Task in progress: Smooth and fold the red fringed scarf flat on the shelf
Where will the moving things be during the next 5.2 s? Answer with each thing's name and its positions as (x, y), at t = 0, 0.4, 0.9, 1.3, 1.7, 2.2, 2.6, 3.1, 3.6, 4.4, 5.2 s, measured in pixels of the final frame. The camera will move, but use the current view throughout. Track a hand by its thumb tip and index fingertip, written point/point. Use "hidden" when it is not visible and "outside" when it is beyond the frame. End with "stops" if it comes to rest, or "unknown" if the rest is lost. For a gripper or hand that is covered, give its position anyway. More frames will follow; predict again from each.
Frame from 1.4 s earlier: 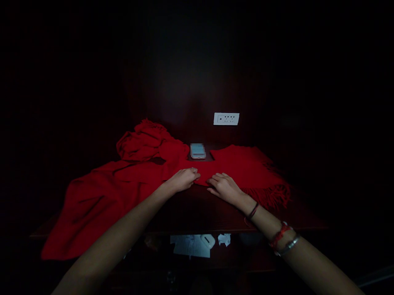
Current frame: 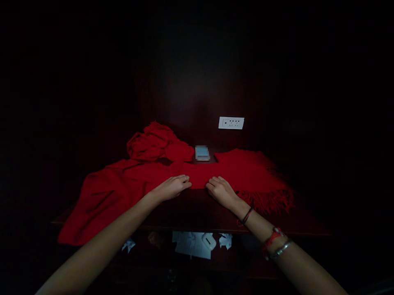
long red fringed scarf: (176, 171) (176, 170) (176, 173) (176, 171) (179, 179) (182, 181) (181, 185) (177, 169) stops
left hand: (185, 185)/(187, 189) (186, 184)/(188, 186) (189, 191)/(190, 192) (191, 186)/(195, 189) (196, 178)/(199, 171) (206, 173)/(211, 168) (201, 179)/(208, 172) (194, 189)/(201, 179) (184, 186)/(185, 187) (186, 183)/(185, 184) (185, 187)/(183, 188)
right hand: (208, 188)/(208, 189) (205, 189)/(204, 188) (206, 191)/(207, 193) (208, 193)/(206, 193) (207, 194)/(206, 195) (206, 194)/(206, 196) (207, 194)/(207, 196) (210, 192)/(206, 191) (216, 190)/(213, 188) (195, 187)/(196, 188) (196, 188)/(196, 189)

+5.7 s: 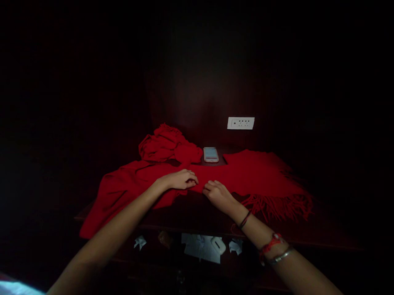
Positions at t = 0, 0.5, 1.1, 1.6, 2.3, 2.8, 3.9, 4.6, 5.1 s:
long red fringed scarf: (184, 168) (188, 184) (188, 184) (187, 184) (185, 171) (185, 169) (182, 179) (186, 172) (185, 172)
left hand: (196, 185)/(198, 186) (206, 180)/(212, 173) (211, 178)/(218, 172) (207, 176)/(213, 170) (193, 192)/(204, 184) (196, 181)/(198, 182) (156, 176)/(160, 171) (199, 189)/(199, 190) (200, 187)/(200, 188)
right hand: (207, 194)/(205, 195) (206, 196)/(205, 197) (205, 193)/(205, 197) (214, 186)/(210, 184) (222, 192)/(219, 184) (223, 186)/(221, 187) (227, 188)/(225, 189) (220, 188)/(222, 191) (216, 191)/(216, 191)

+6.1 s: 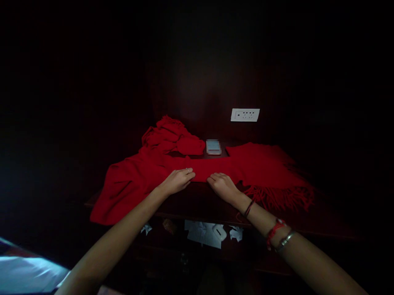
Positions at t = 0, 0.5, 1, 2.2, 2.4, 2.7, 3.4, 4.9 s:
long red fringed scarf: (187, 165) (187, 162) (188, 176) (198, 176) (198, 176) (200, 175) (195, 165) (207, 169)
left hand: (190, 178)/(191, 180) (199, 179)/(200, 180) (198, 169)/(202, 163) (223, 166)/(228, 161) (221, 165)/(225, 159) (227, 159)/(226, 154) (254, 139)/(256, 136) (263, 189)/(266, 173)
right hand: (210, 183)/(210, 184) (211, 188)/(209, 188) (211, 189)/(210, 191) (229, 187)/(226, 187) (232, 184)/(230, 183) (239, 181)/(237, 181) (280, 170)/(269, 159) (312, 184)/(301, 181)

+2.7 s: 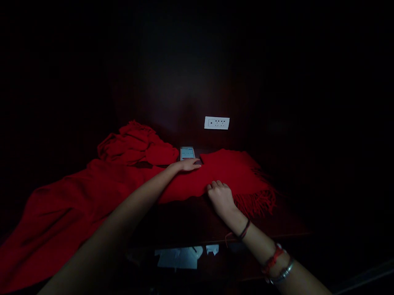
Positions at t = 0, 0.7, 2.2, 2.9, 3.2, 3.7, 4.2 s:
long red fringed scarf: (172, 188) (164, 178) (179, 181) (168, 184) stops
left hand: (200, 167)/(200, 162) (225, 146)/(227, 143) (235, 196)/(237, 180) (214, 192)/(218, 189) (212, 187)/(218, 187) (219, 195)/(223, 185) (211, 193)/(215, 176)
right hand: (212, 191)/(211, 191) (247, 177)/(238, 166) (274, 187)/(266, 184) (243, 192)/(237, 186) (243, 194)/(238, 188) (244, 190)/(240, 188) (242, 177)/(239, 177)

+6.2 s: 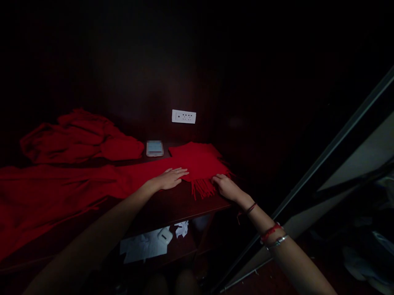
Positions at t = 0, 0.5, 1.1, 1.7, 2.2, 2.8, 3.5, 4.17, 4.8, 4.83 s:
right hand: (222, 185)/(214, 185) (224, 182)/(220, 185) (195, 179)/(191, 169) (207, 174)/(203, 172) (203, 177)/(200, 175) (204, 174)/(204, 176) (200, 177)/(201, 178) (208, 174)/(205, 173) (214, 176)/(207, 175) (214, 176)/(207, 175)

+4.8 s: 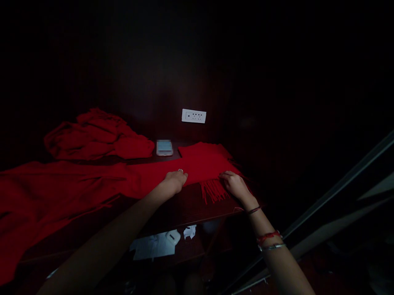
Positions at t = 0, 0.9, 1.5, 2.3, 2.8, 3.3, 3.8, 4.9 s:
left hand: (179, 183)/(186, 179) (183, 183)/(182, 183) (181, 184)/(180, 184) (182, 186)/(181, 184) (184, 187)/(183, 186) (190, 186)/(192, 182) (194, 182)/(199, 182) (201, 179)/(204, 179)
right hand: (225, 179)/(218, 177) (198, 182)/(196, 181) (198, 182)/(198, 182) (218, 176)/(214, 176) (221, 181)/(218, 177) (213, 178)/(211, 178) (216, 179)/(215, 179) (213, 178)/(211, 178)

